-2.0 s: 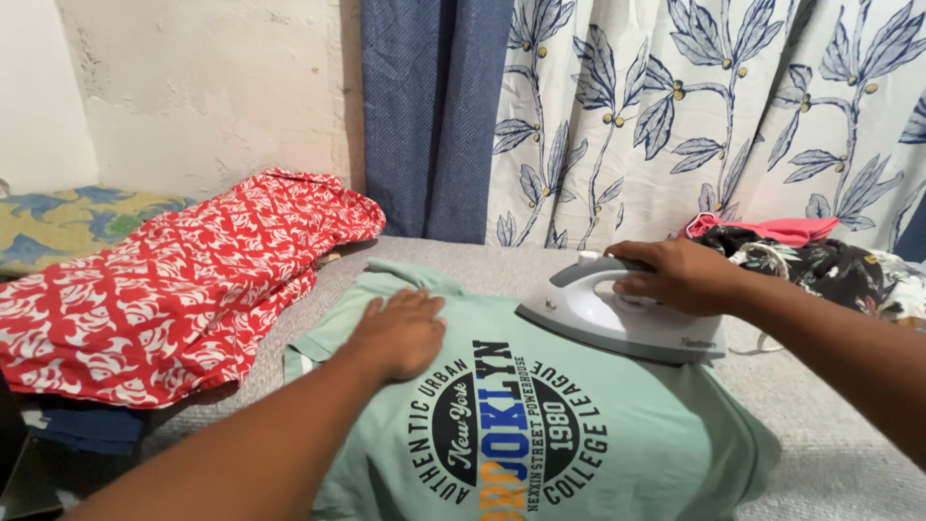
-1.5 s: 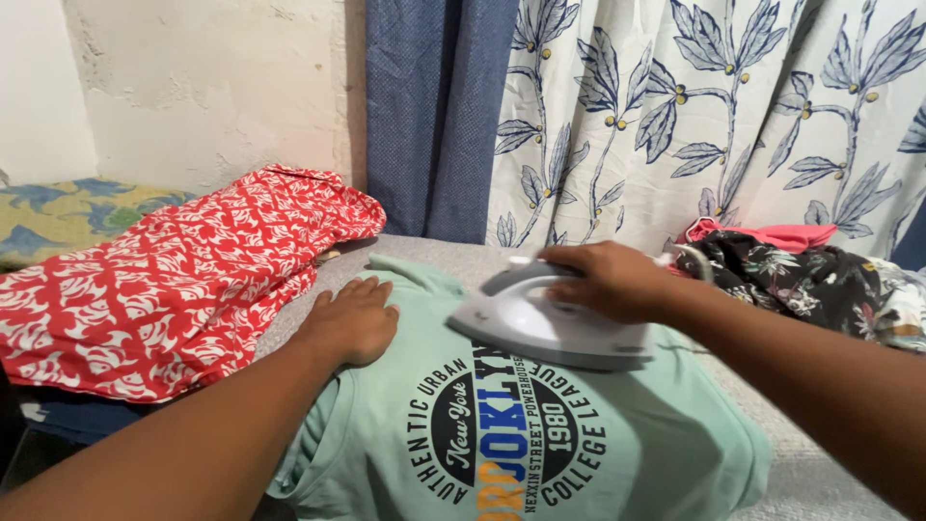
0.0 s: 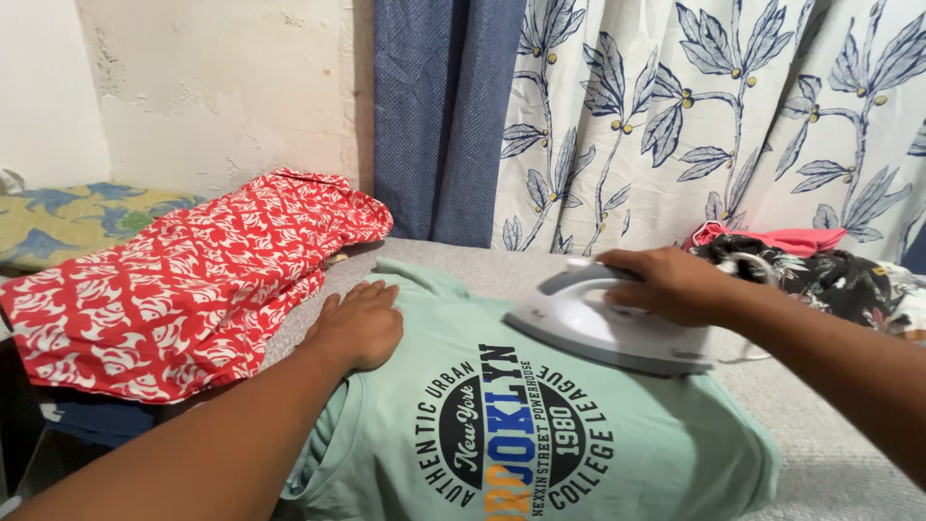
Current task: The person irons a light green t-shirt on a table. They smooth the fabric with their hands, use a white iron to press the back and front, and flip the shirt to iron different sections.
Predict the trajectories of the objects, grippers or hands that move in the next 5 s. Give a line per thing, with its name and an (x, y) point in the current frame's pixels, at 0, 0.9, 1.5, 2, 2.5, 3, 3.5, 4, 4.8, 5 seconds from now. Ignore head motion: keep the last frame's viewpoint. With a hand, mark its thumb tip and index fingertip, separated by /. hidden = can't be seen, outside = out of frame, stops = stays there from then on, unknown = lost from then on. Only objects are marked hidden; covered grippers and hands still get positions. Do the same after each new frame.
white and grey iron: (611, 323) (515, 315) (661, 320) (737, 335) (734, 277) (714, 243) (733, 256) stops
left hand: (391, 315)/(389, 286) (373, 300)/(384, 285) (396, 310)/(388, 300) (429, 324)/(411, 305) (516, 349)/(491, 327) (520, 353)/(492, 325) (518, 353)/(491, 325) (516, 352)/(493, 325) (416, 339)/(366, 315) (379, 327)/(336, 313)
right hand: (609, 299)/(603, 265) (515, 294)/(503, 258) (654, 295)/(654, 262) (732, 306)/(735, 270) (753, 253)/(759, 256) (728, 263)/(742, 250) (733, 289)/(740, 293) (723, 319)/(752, 317) (546, 341)/(554, 312) (536, 323)/(545, 288)

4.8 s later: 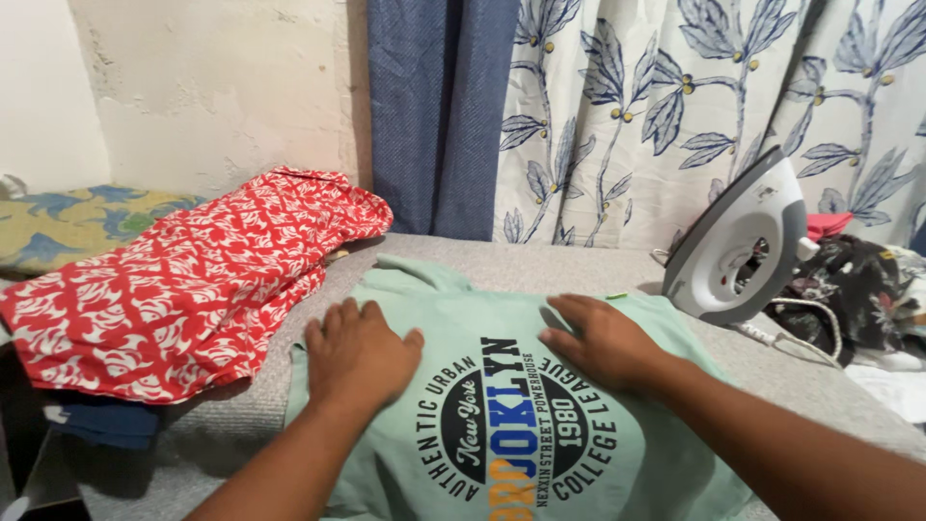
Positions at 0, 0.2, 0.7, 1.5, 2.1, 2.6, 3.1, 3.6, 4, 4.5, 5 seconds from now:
light green printed t-shirt: (531, 410) (531, 410) (529, 413) (535, 437) (530, 424) (532, 422) (533, 437) (534, 433) stops
left hand: (417, 333)/(367, 311) (380, 322)/(337, 309) (347, 340)/(335, 327) (441, 313)/(412, 304) (459, 291)/(462, 307) (434, 266)/(446, 248) (449, 291)/(449, 277) (449, 311)/(443, 291) (422, 294)/(415, 291) (438, 287)/(428, 278) (539, 332)/(518, 301)
right hand: (548, 333)/(556, 304) (537, 315)/(546, 279) (593, 339)/(612, 348) (508, 315)/(523, 305) (495, 267)/(488, 255) (525, 285)/(514, 268) (518, 308)/(511, 292) (540, 316)/(544, 313) (528, 309)/(534, 306) (539, 305)/(551, 297) (791, 248)/(845, 250)

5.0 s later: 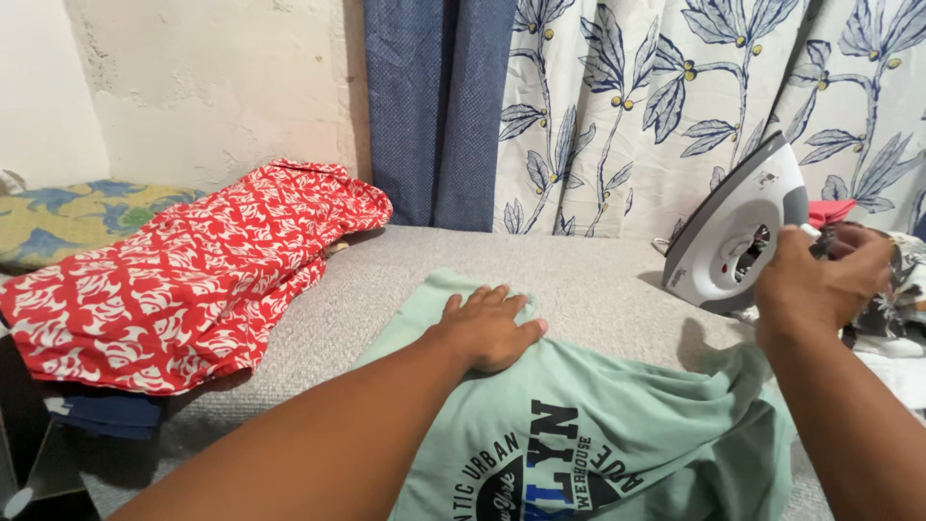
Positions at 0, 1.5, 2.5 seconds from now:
white and grey iron: (738, 229) (516, 286) (529, 284)
left hand: (539, 324)/(519, 293) (390, 301)/(387, 292) (383, 307)/(389, 285)
right hand: (792, 237)/(847, 237) (498, 260)/(493, 229) (510, 256)/(511, 234)

